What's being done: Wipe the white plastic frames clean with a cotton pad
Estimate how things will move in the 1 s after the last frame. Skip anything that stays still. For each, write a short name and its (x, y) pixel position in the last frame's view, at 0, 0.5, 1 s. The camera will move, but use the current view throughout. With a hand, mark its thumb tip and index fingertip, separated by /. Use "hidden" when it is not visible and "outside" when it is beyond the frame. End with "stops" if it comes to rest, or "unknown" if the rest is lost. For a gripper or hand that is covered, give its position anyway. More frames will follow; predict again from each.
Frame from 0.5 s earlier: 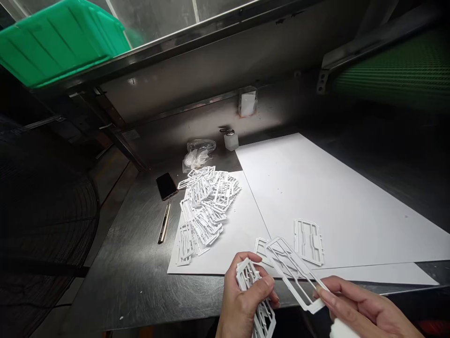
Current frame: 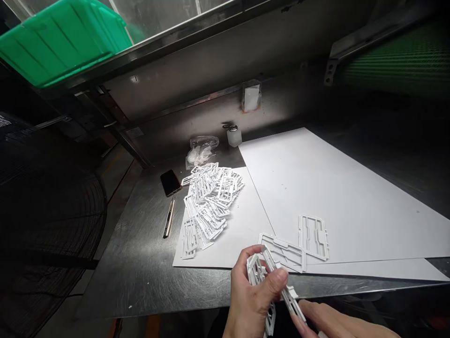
stack of white plastic frames: (260, 289) (287, 300) (295, 310)
left hand: (286, 268)/(263, 249) (294, 310)/(277, 264) (287, 332)/(282, 267)

